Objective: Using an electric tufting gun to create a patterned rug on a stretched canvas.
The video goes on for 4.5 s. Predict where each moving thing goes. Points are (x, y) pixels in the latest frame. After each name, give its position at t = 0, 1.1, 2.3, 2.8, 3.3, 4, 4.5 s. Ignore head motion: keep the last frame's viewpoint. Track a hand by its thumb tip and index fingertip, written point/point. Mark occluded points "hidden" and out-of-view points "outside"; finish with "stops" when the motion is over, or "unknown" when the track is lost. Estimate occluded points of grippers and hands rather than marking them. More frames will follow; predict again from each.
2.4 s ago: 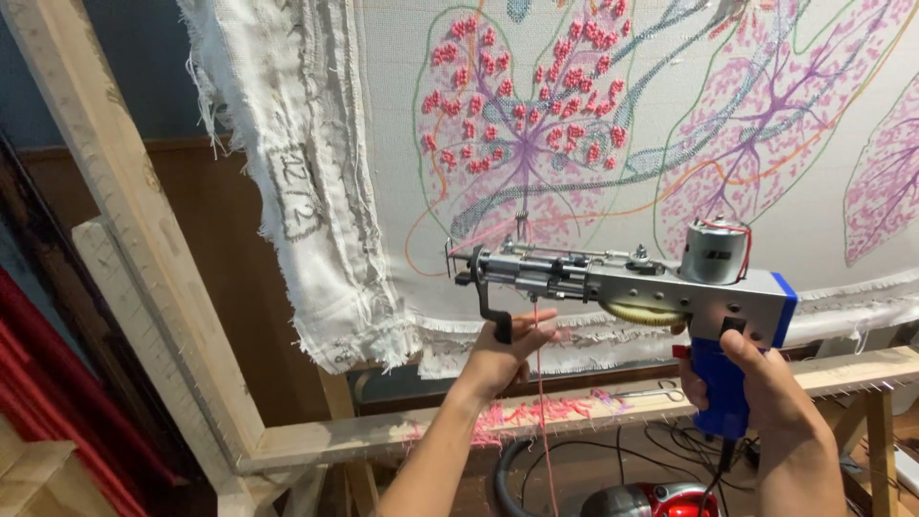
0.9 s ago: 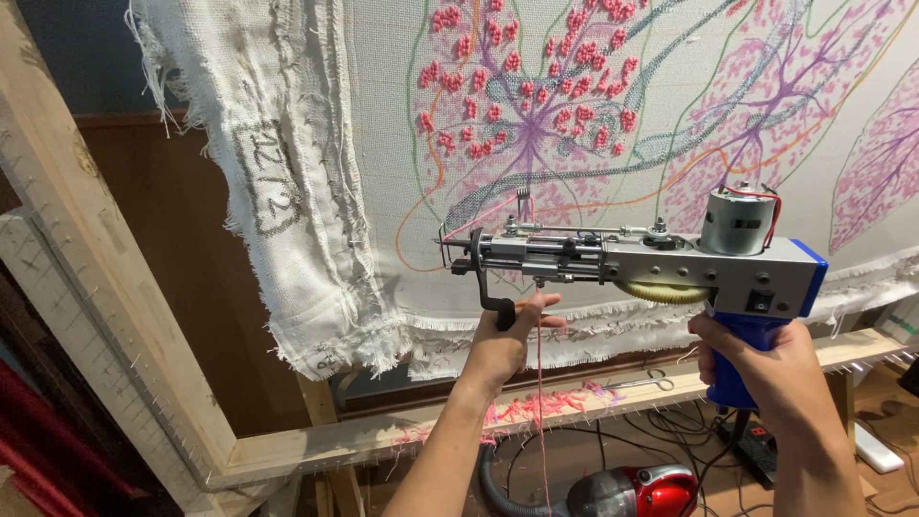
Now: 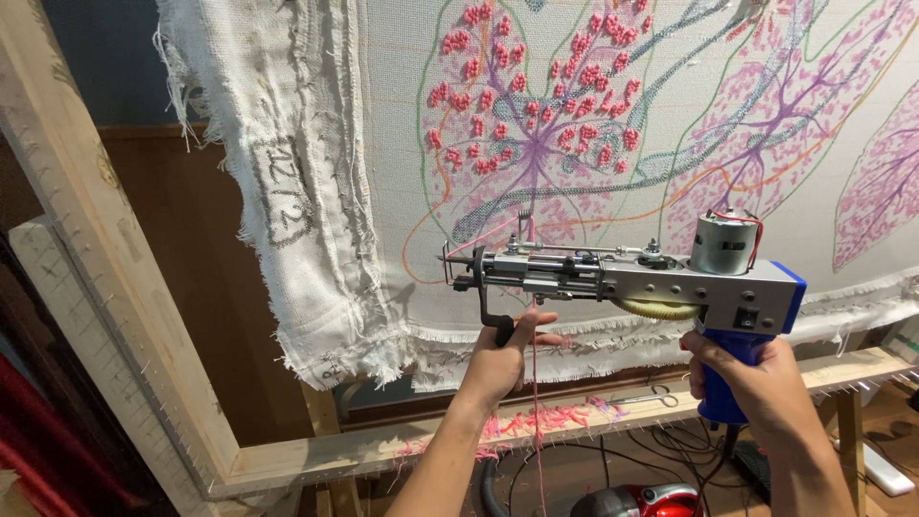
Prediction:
blue and silver tufting gun: (672, 287) (692, 342) (706, 338) (733, 367) (742, 373) (740, 361) (737, 362)
pink yarn strand: (536, 376) (539, 421) (572, 410) (593, 420) (602, 422) (596, 417) (591, 417)
left hand: (532, 308)/(556, 316) (539, 348)/(564, 356) (560, 344)/(557, 348) (555, 346)/(552, 367) (568, 356)/(553, 383) (523, 309)/(516, 303) (531, 324)/(517, 339)
right hand: (698, 345)/(693, 348) (716, 409)/(705, 401) (713, 411)/(705, 395) (734, 446)/(727, 414) (759, 475)/(741, 426) (773, 474)/(741, 416) (775, 473)/(743, 409)

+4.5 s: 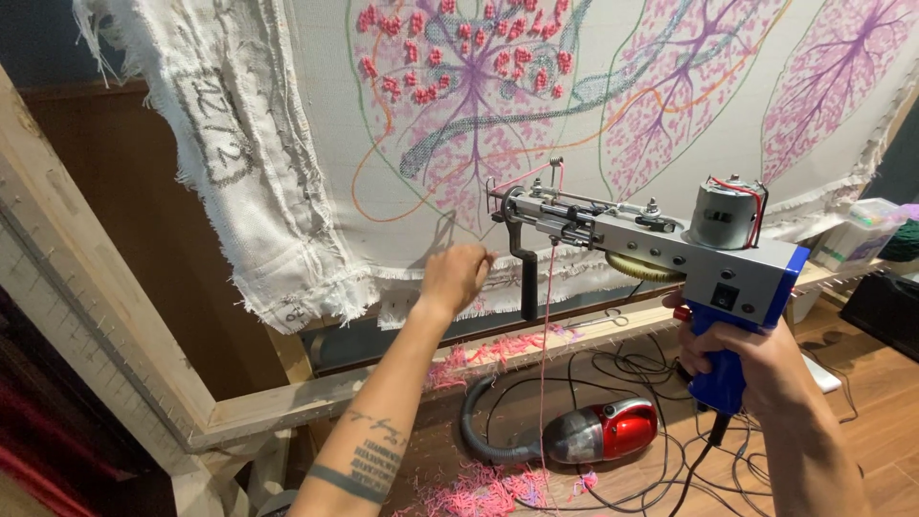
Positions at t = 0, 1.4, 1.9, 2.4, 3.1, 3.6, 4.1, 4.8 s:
blue and silver tufting gun: (672, 256) (666, 247) (670, 248) (670, 242) (668, 244) (668, 242) (641, 202) (664, 237)
pink yarn strand: (547, 325) (557, 310) (558, 312) (562, 313) (559, 313) (555, 312) (522, 305) (545, 302)
left hand: (492, 255)/(480, 271) (514, 271)/(520, 260) (514, 270)/(519, 257) (522, 254)/(522, 279) (519, 254)/(520, 279) (511, 270)/(515, 262) (492, 254)/(500, 259) (499, 253)/(505, 269)
right hand: (705, 346)/(679, 297) (687, 334)/(657, 296) (690, 335)/(659, 293) (684, 328)/(659, 288) (675, 325)/(681, 318) (681, 323)/(655, 294) (673, 281)/(645, 254) (682, 316)/(659, 271)

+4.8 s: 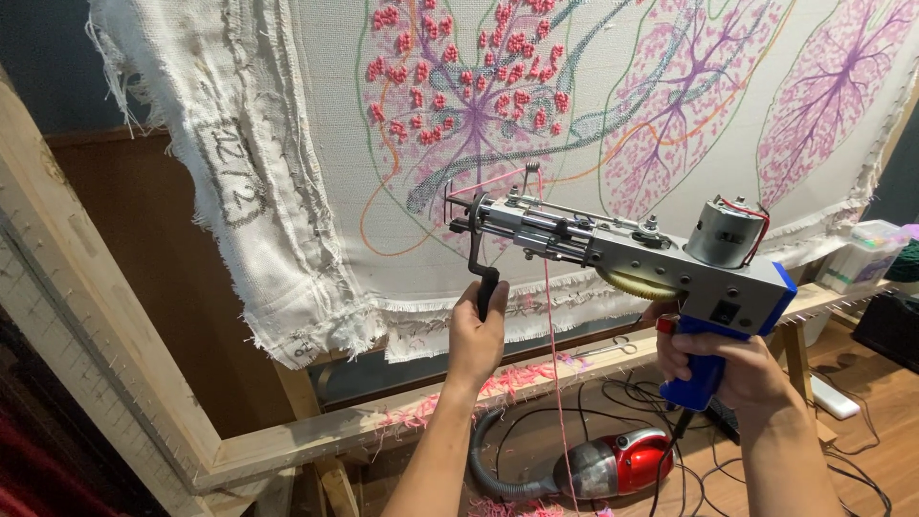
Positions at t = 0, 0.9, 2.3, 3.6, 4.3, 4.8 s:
left hand: (504, 288)/(510, 304) (520, 289)/(515, 314) (520, 292)/(516, 316) (520, 296)/(514, 320) (514, 301)/(512, 305) (522, 297)/(513, 322)
right hand: (686, 349)/(661, 305) (682, 345)/(675, 333) (678, 342)/(679, 332) (680, 339)/(666, 320) (685, 344)/(652, 319) (684, 338)/(666, 318)

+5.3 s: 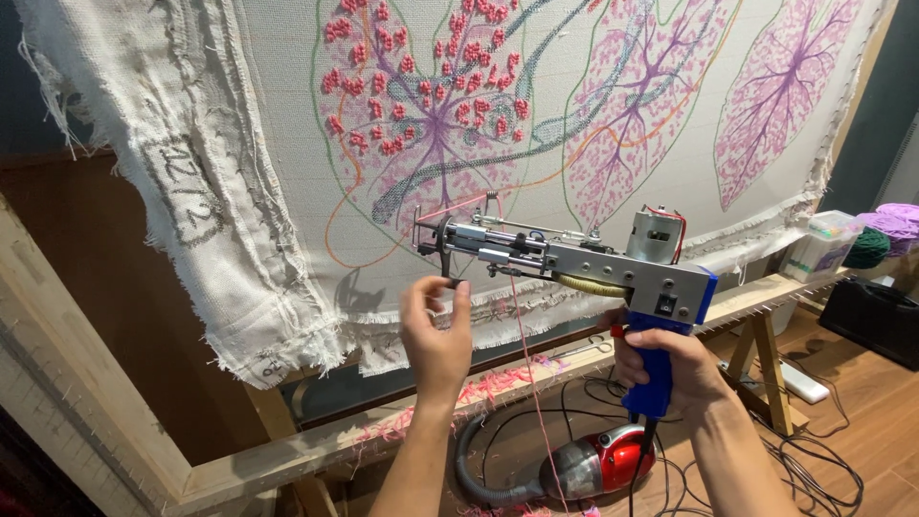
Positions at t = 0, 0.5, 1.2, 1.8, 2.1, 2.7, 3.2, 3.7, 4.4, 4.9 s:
blue and silver tufting gun: (615, 273) (600, 279) (600, 283) (596, 280) (592, 275) (597, 259) (601, 258) (610, 261) (615, 262) (619, 281)
pink yarn strand: (526, 353) (512, 360) (508, 365) (506, 360) (494, 359) (492, 355) (501, 347) (503, 348) (509, 355) (517, 364)
left hand: (461, 286)/(449, 284) (478, 292)/(478, 288) (459, 286)/(469, 299) (469, 304)/(464, 339) (465, 301)/(460, 336) (476, 310)/(481, 328) (476, 306)/(476, 332) (477, 305)/(477, 331) (480, 304)/(484, 331) (485, 307)/(483, 340)
right hand: (636, 341)/(609, 316) (624, 347)/(595, 319) (624, 349)/(594, 322) (632, 349)/(590, 322) (643, 353)/(611, 319) (626, 314)/(624, 321) (623, 315)/(624, 322) (631, 319)/(627, 321) (635, 325)/(631, 326) (647, 334)/(625, 339)

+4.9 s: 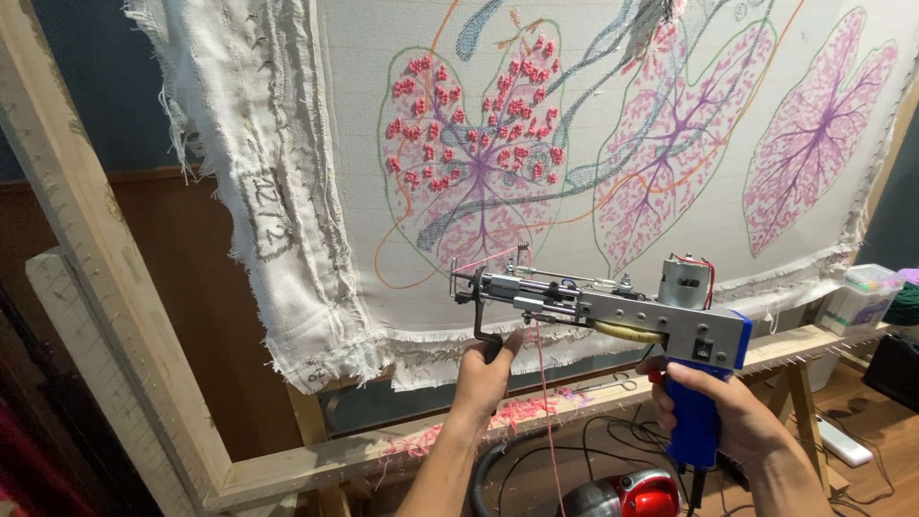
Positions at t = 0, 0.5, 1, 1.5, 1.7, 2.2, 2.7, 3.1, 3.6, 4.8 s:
blue and silver tufting gun: (649, 319) (618, 291) (592, 237) (574, 233) (560, 230) (518, 230) (518, 220) (567, 220) (602, 214) (536, 228)
pink yarn strand: (546, 391) (530, 375) (519, 331) (498, 331) (489, 329) (472, 322) (453, 319) (468, 326) (485, 329) (474, 336)
left hand: (519, 333)/(515, 365) (496, 313)/(495, 343) (465, 268)/(474, 299) (447, 262)/(462, 301) (440, 260)/(456, 298) (423, 248)/(436, 284) (419, 242)/(432, 277) (471, 266)/(490, 269) (497, 285)/(498, 288) (479, 277)/(479, 274)
right hand: (675, 372)/(652, 376) (636, 361)/(625, 352) (609, 309)/(597, 297) (592, 303)/(580, 292) (573, 297)/(562, 289) (514, 291)/(515, 286) (517, 280)/(520, 276) (589, 286)/(573, 280) (626, 289)/(604, 278) (534, 297)/(528, 287)

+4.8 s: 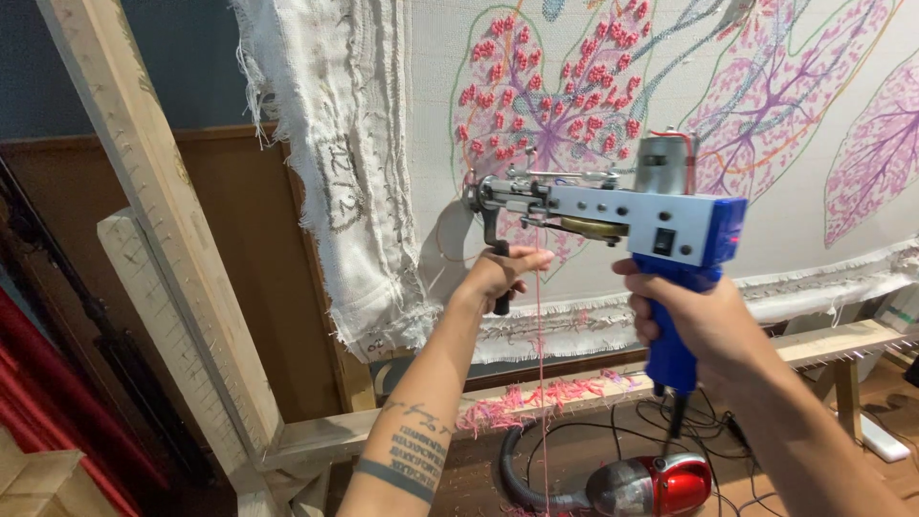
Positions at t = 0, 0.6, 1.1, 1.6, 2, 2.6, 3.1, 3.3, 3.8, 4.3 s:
blue and silver tufting gun: (625, 211) (608, 211) (660, 207) (701, 207) (676, 227) (632, 219) (608, 215) (613, 207) (671, 211) (720, 215)
pink yarn strand: (538, 316) (529, 314) (573, 311) (574, 308) (562, 328) (556, 322) (541, 318) (581, 313) (562, 315) (569, 319)
left hand: (549, 257)/(545, 253) (534, 246)/(526, 245) (560, 253)/(566, 245) (577, 263)/(575, 260) (570, 294)/(565, 290) (559, 265)/(555, 261) (543, 251)/(535, 248) (542, 243)/(536, 240) (572, 253)/(577, 250) (591, 273)/(584, 276)
right hand: (633, 285)/(621, 274) (605, 282)/(606, 274) (680, 282)/(658, 266) (719, 288)/(690, 270) (697, 305)/(675, 287) (645, 295)/(632, 280) (609, 287)/(607, 279) (613, 281)/(611, 271) (692, 292)/(670, 273) (742, 303)/(711, 279)

